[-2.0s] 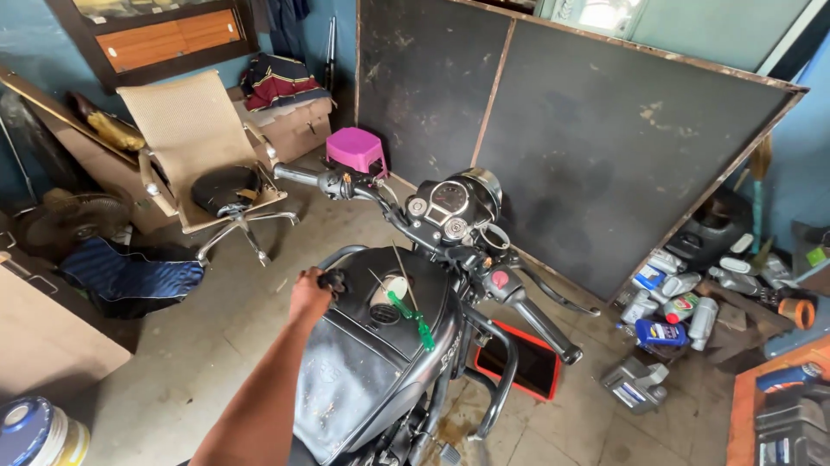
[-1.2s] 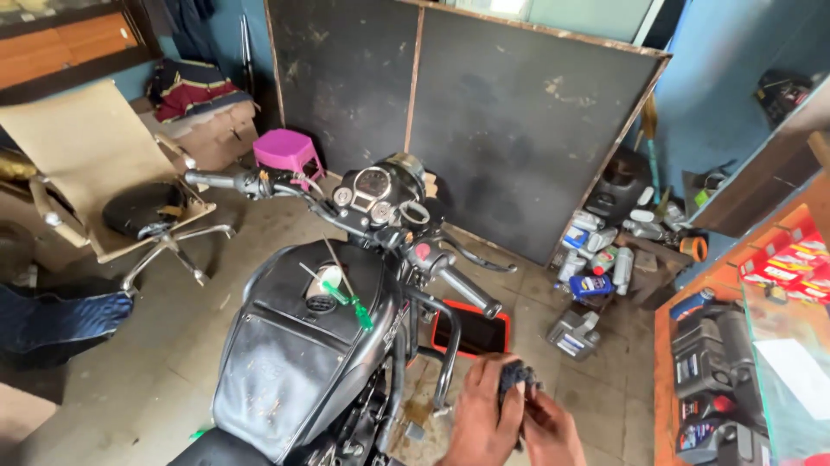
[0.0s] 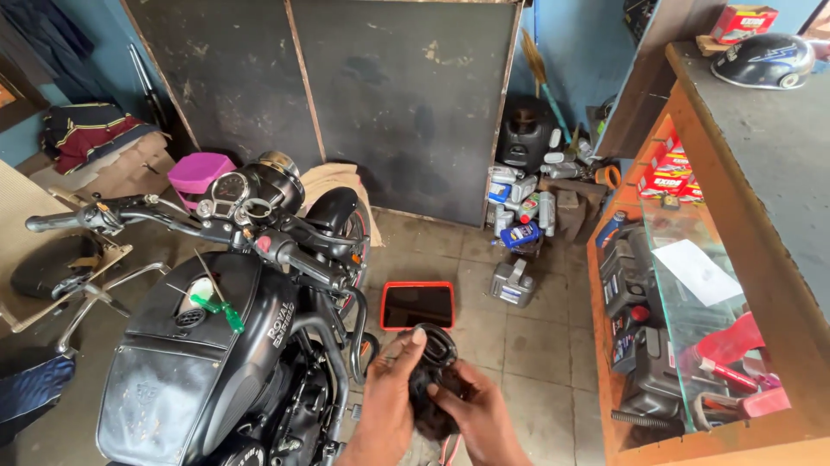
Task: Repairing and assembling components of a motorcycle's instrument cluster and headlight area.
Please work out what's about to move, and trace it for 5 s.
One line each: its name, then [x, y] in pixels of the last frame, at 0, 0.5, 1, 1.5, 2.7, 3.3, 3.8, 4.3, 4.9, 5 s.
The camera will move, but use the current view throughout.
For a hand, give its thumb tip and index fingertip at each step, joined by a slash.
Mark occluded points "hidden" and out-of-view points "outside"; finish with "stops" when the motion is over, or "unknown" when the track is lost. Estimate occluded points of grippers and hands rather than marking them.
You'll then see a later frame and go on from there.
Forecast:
dark cleaning rag: [433, 399] [423, 344] [448, 345] [458, 350] [453, 398] [480, 418] [423, 412] [421, 391] [414, 401] [420, 417]
round black metal cap: [437, 347] [416, 363] [414, 336] [434, 343] [436, 380] [429, 386] hidden hidden hidden [404, 392]
left hand: [419, 338]/[427, 342] [410, 345]/[420, 342] [398, 324]/[405, 328] [415, 335]/[427, 335] [425, 379]/[435, 381] [405, 383]/[415, 380] [393, 382]/[410, 373] [404, 379]/[408, 363] [390, 382]/[393, 374] [388, 379]/[391, 375]
right hand: [436, 391]/[439, 360] [433, 357]/[430, 331] [447, 350]/[445, 333] [478, 359]/[472, 336] [458, 413]/[455, 389] [471, 406]/[471, 391] [435, 439]/[431, 418] [430, 425]/[428, 401] [427, 435]/[420, 412] [421, 458]/[411, 436]

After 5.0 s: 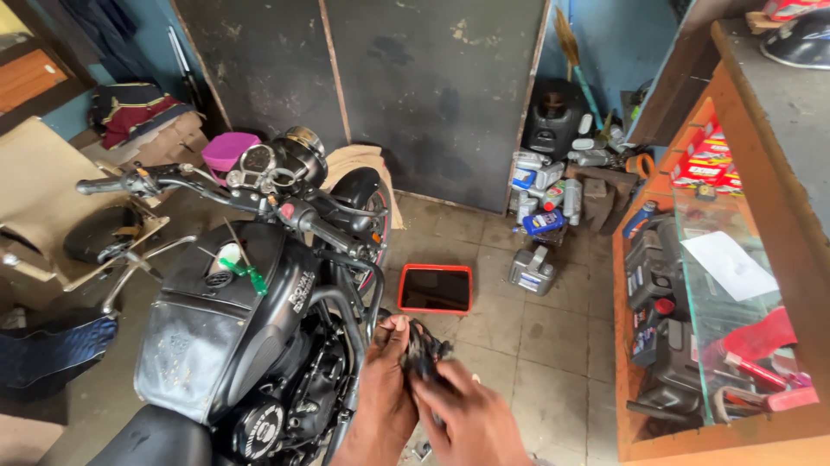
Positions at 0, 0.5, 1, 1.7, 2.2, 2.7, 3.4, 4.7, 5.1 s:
dark cleaning rag: [428, 360] [453, 360] [458, 342] [470, 386] [458, 369] [447, 359] [450, 341] [422, 390] [415, 353]
round black metal cap: [415, 339] [420, 343] [428, 341] [425, 367] [427, 369] [414, 342] [418, 343] [390, 331] [396, 339]
left hand: [400, 326]/[403, 324] [399, 325]/[403, 324] [418, 346]/[416, 334] [426, 379]/[430, 361] [428, 381]/[429, 367] [422, 345]/[418, 333] [416, 346]/[421, 337] [390, 335]/[402, 322] [389, 345]/[399, 338]
right hand: [427, 396]/[419, 376] [456, 348]/[459, 327] [451, 319]/[444, 321] [453, 370]/[447, 359] [455, 371]/[455, 356] [452, 345]/[455, 333] [445, 329]/[443, 307] [419, 389]/[417, 369] [422, 372]/[421, 347]

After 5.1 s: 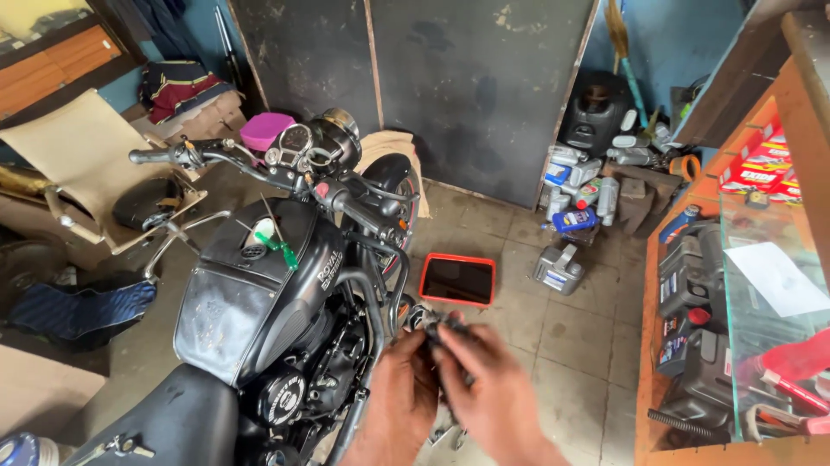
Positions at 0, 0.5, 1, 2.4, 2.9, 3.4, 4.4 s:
dark cleaning rag: [442, 337] [443, 358] [443, 382] [446, 354] [467, 360] [461, 372] [473, 358]
round black metal cap: [423, 324] [428, 331] [419, 343] [407, 347] [409, 349] [406, 342] [405, 351]
left hand: [416, 328]/[426, 322] [421, 339]/[442, 331] [415, 340]/[432, 333] [411, 359]/[408, 342] [408, 358]/[404, 337] [409, 352]/[403, 334] [409, 359]/[406, 341]
right hand: [448, 356]/[449, 332] [450, 383]/[444, 360] [454, 401]/[449, 379] [440, 334]/[436, 314] [454, 350]/[455, 331] [458, 370]/[454, 354] [462, 349]/[459, 330]

